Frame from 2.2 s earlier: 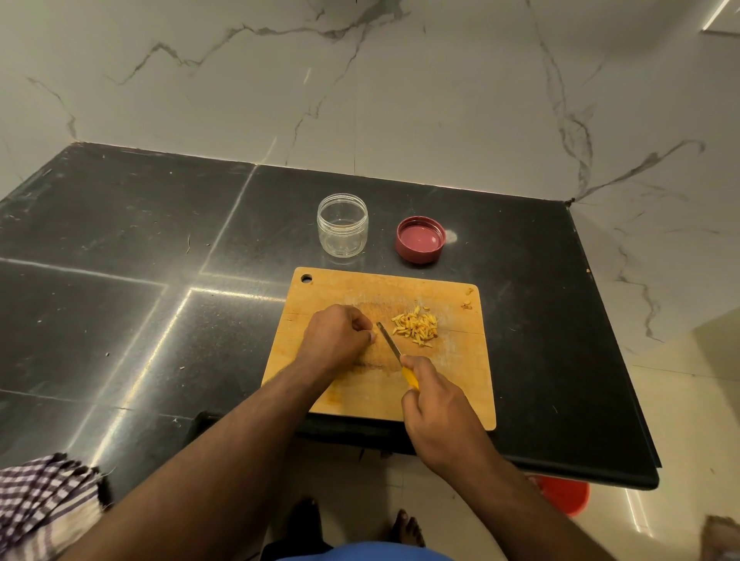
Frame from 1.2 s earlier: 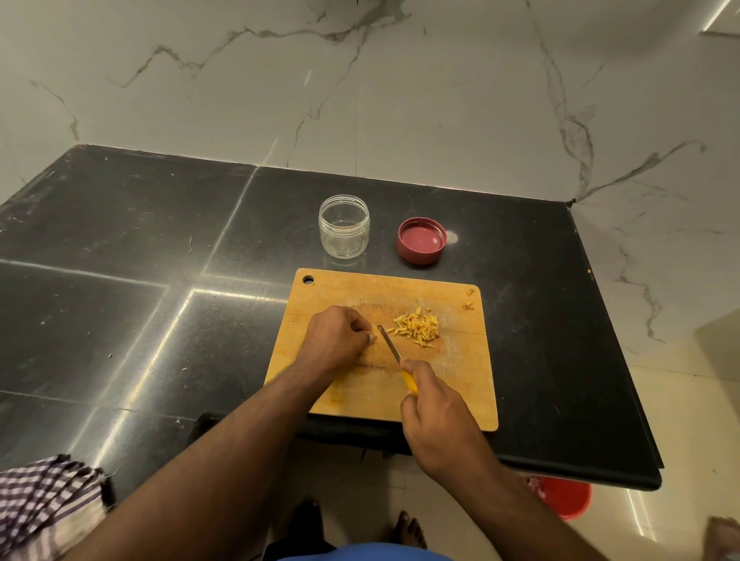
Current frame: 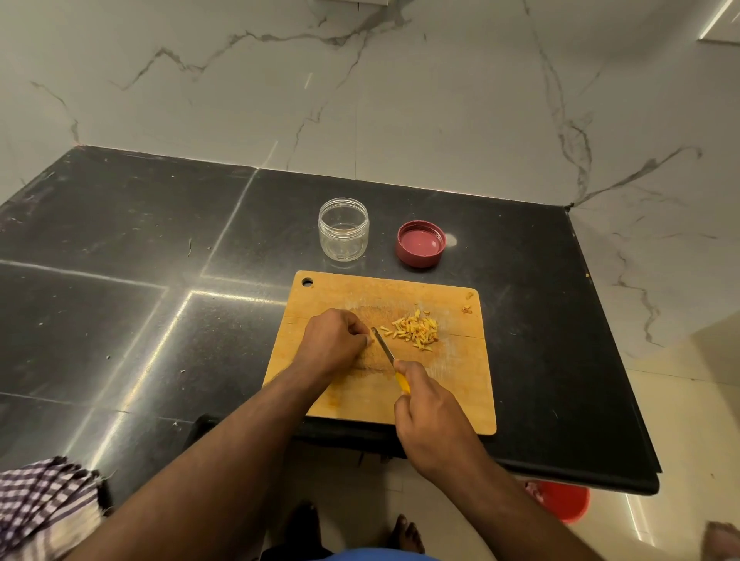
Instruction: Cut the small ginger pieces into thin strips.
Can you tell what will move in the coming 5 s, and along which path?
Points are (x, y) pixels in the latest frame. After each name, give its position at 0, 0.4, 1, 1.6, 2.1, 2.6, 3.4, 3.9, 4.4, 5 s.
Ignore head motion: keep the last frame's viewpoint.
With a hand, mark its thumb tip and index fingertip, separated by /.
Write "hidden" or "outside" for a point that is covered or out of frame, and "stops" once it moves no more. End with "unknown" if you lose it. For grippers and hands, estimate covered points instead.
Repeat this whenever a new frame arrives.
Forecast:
yellow-handled knife: (393, 362) (390, 369) (391, 367) (407, 376) (384, 365) (416, 383) (417, 370) (410, 366) (410, 370) (417, 359)
small ginger piece: (370, 339) (369, 339) (369, 340) (370, 342) (368, 339) (359, 333) (375, 317) (383, 317) (376, 320) (332, 304)
left hand: (366, 335)/(368, 334) (368, 334)/(369, 335) (364, 334)/(368, 335) (365, 335)/(367, 335) (364, 334)/(366, 336) (351, 326)/(362, 321) (372, 315)/(379, 318) (380, 312)/(390, 326) (380, 323)/(386, 343) (330, 302)/(331, 298)
right hand: (399, 387)/(389, 355) (396, 399)/(383, 369) (397, 391)/(387, 358) (412, 405)/(398, 371) (389, 389)/(380, 358) (425, 413)/(413, 382) (428, 402)/(420, 369) (418, 397)/(413, 362) (419, 400)/(414, 365) (426, 387)/(419, 356)

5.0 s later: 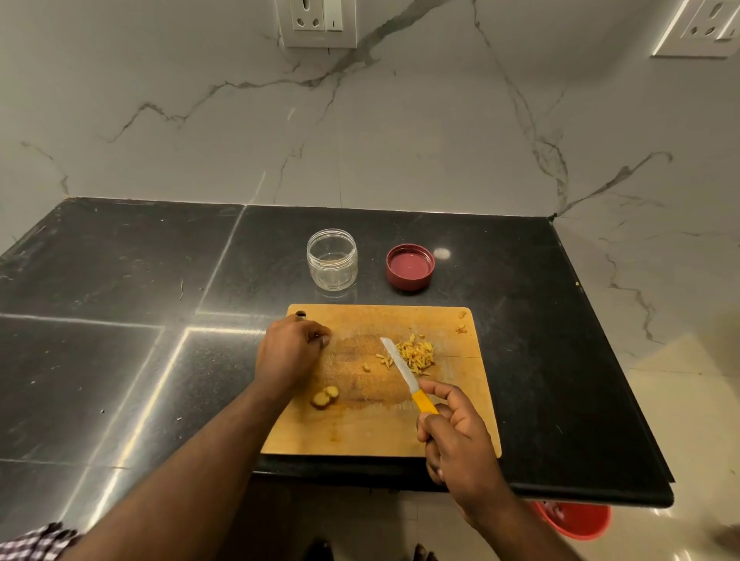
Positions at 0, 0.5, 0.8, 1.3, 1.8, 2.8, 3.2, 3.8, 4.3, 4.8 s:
yellow-handled knife: (414, 387) (412, 391) (412, 391) (395, 407) (413, 394) (413, 398) (420, 395) (422, 397) (407, 402) (397, 397)
round ginger slice: (320, 399) (320, 399) (320, 399) (320, 399) (320, 399) (330, 369) (366, 366) stops
left hand: (324, 334)/(325, 329) (310, 343)/(320, 321) (292, 335)/(303, 322) (322, 362)/(329, 351) (329, 367)/(333, 358) (332, 364)/(339, 357) (365, 360)/(372, 354) (352, 354)/(352, 343) (369, 359)/(362, 349) (369, 359)/(365, 352)
right hand: (425, 416)/(416, 384) (425, 423)/(416, 390) (425, 423)/(414, 391) (409, 431)/(394, 399) (423, 420)/(409, 387) (427, 424)/(412, 396) (433, 421)/(419, 394) (432, 423)/(419, 396) (415, 426)/(403, 393) (404, 419)/(392, 385)

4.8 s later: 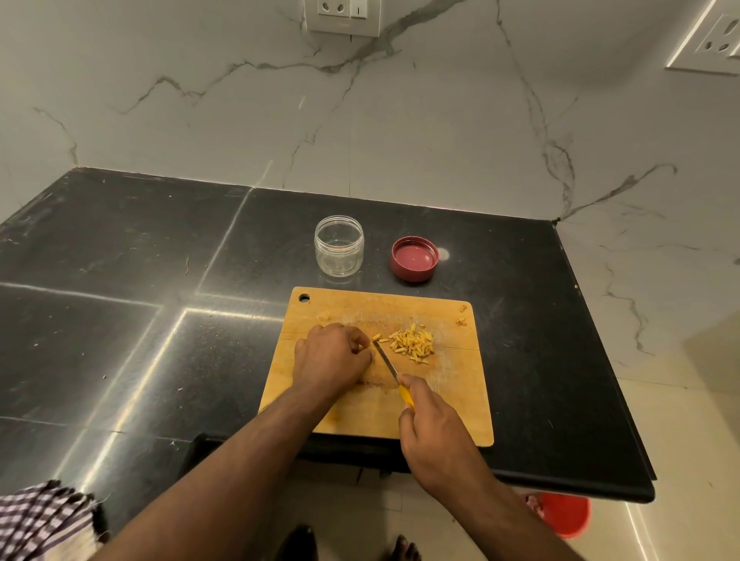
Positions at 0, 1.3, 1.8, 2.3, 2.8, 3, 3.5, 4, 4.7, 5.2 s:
left hand: (370, 344)/(367, 337) (366, 349)/(368, 351) (367, 350)/(367, 347) (368, 347)/(367, 346) (366, 350)/(369, 351) stops
right hand: (403, 401)/(393, 368) (403, 413)/(391, 380) (402, 405)/(389, 373) (405, 421)/(391, 388) (396, 401)/(386, 369) (394, 403)/(384, 371) (403, 405)/(394, 370) (399, 412)/(384, 381) (392, 400)/(382, 367) (408, 416)/(393, 384)

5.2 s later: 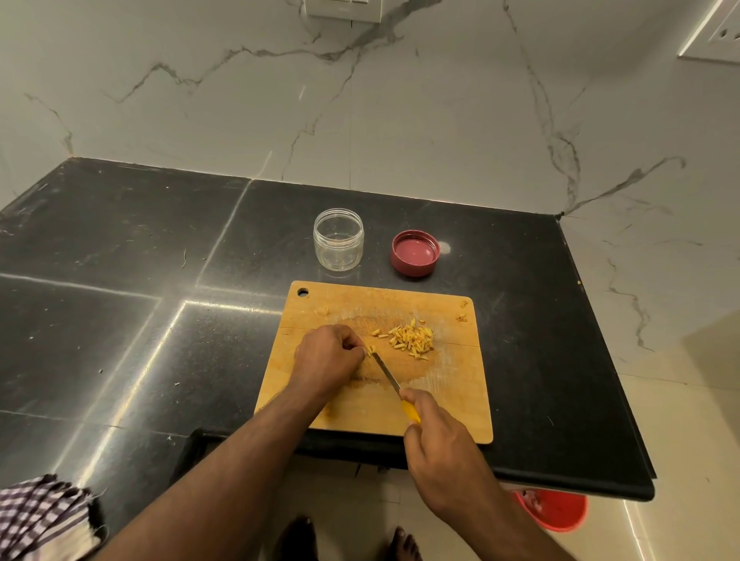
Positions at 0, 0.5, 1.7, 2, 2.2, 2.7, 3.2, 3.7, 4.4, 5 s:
yellow-handled knife: (398, 390) (389, 379) (390, 380) (397, 381) (423, 375) (389, 391) (369, 394) (416, 385) (407, 385) (408, 380)
round ginger slice: hidden hidden (318, 375) (318, 375) (318, 373) (298, 360) (294, 344) (353, 350) (353, 350) (366, 358)
left hand: (362, 347)/(364, 350) (361, 347)/(365, 351) (304, 338)/(313, 328) (310, 341)/(316, 331) (319, 359)/(315, 352) (301, 356)/(296, 355) (295, 346)/(296, 335) (342, 328)/(336, 331) (342, 340)/(346, 322) (367, 352)/(364, 340)
right hand: (407, 413)/(393, 381) (396, 399)/(385, 370) (411, 417)/(388, 376) (414, 420)/(394, 383) (430, 412)/(415, 375) (404, 423)/(386, 387) (385, 421)/(371, 385) (425, 413)/(418, 378) (423, 406)/(412, 374) (413, 405)/(404, 370)

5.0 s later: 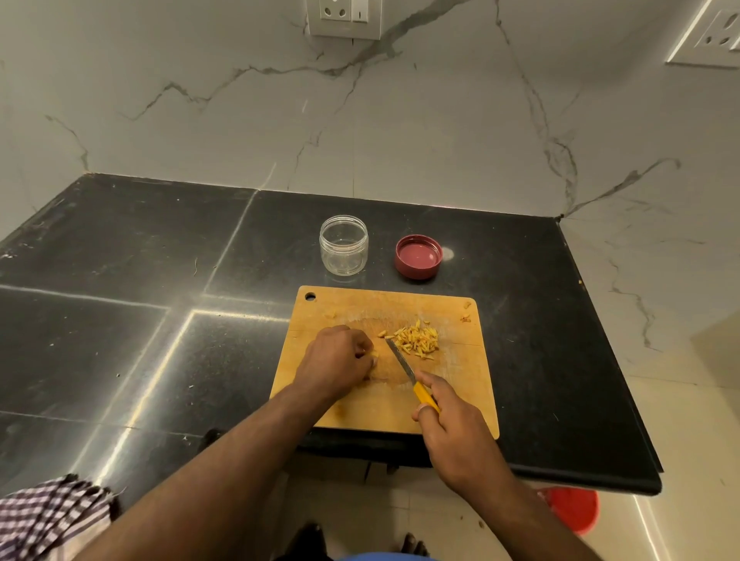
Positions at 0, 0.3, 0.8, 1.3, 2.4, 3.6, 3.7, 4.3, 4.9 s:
yellow-handled knife: (414, 378) (407, 381) (399, 381) (393, 377) (399, 391) (416, 380) (400, 379) (389, 378) (400, 379)
right hand: (420, 402)/(411, 369) (415, 403)/(406, 374) (405, 403)/(396, 373) (398, 402)/(389, 370) (410, 419)/(397, 390) (427, 402)/(412, 376) (410, 398)/(398, 371) (397, 404)/(386, 372) (408, 405)/(399, 373)

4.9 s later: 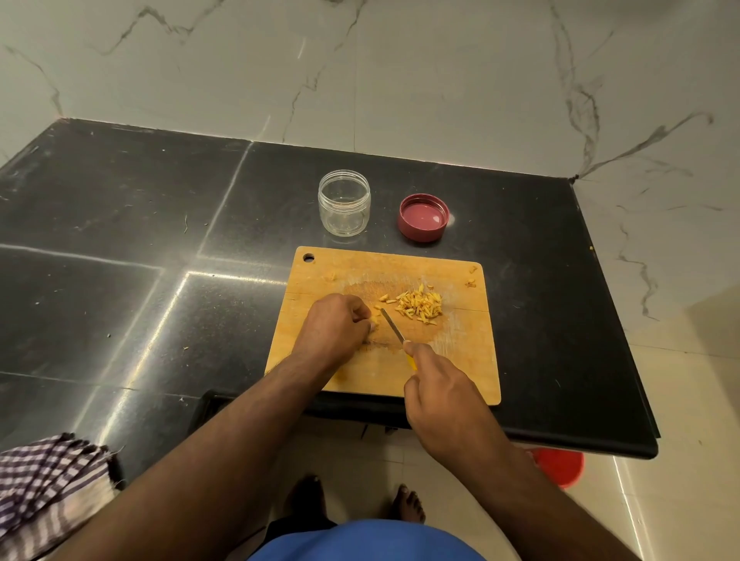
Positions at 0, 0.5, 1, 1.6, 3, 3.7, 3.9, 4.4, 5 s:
yellow-handled knife: (404, 344) (408, 345) (395, 344) (400, 345) (396, 353) (390, 342) (389, 346) (394, 346) (397, 359)
right hand: (411, 370)/(402, 337) (414, 365)/(402, 335) (401, 367)/(388, 336) (408, 367)/(395, 336) (402, 377)/(389, 351) (396, 366)/(384, 334) (397, 374)/(387, 341) (402, 373)/(391, 337) (409, 389)/(393, 360)

